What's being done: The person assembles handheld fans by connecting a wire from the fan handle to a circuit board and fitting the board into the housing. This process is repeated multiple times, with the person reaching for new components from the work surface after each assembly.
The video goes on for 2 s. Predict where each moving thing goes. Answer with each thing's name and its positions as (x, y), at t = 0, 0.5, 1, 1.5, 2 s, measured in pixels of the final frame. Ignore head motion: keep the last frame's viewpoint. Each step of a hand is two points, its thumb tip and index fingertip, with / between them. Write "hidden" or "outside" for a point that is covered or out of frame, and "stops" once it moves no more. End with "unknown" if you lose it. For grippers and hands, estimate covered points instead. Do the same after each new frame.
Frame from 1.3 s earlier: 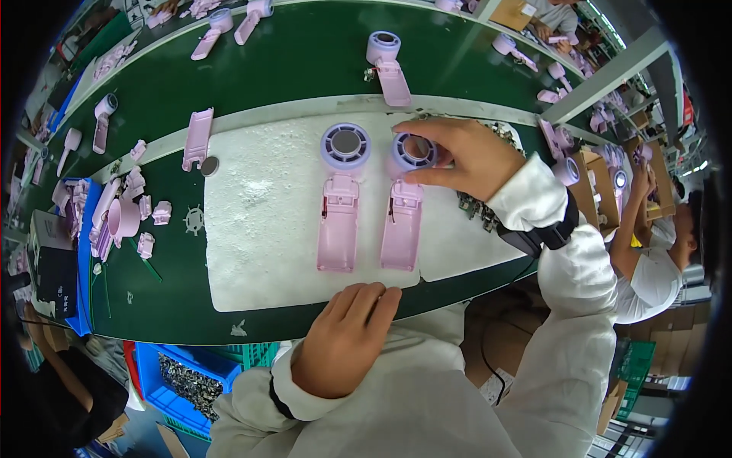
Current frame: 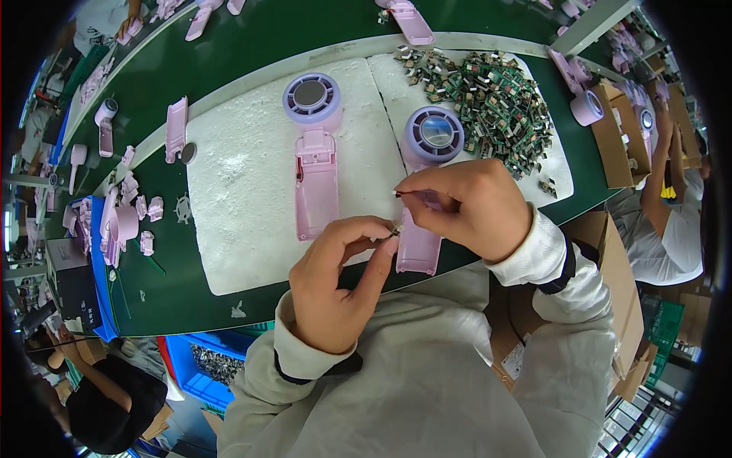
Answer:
pink handheld fan with purple head: (427, 192) (428, 195) (430, 197) (431, 210) (422, 218)
small green circuit board: (390, 234) (398, 203) (392, 199) (392, 216) (388, 229)
left hand: (387, 247)/(381, 216) (395, 217)/(390, 182) (389, 218)/(381, 181) (383, 236)/(380, 200) (381, 250)/(387, 220)
right hand: (419, 205)/(407, 189) (421, 207)/(414, 191) (419, 206)/(416, 196) (419, 219)/(419, 208) (409, 237)/(407, 218)

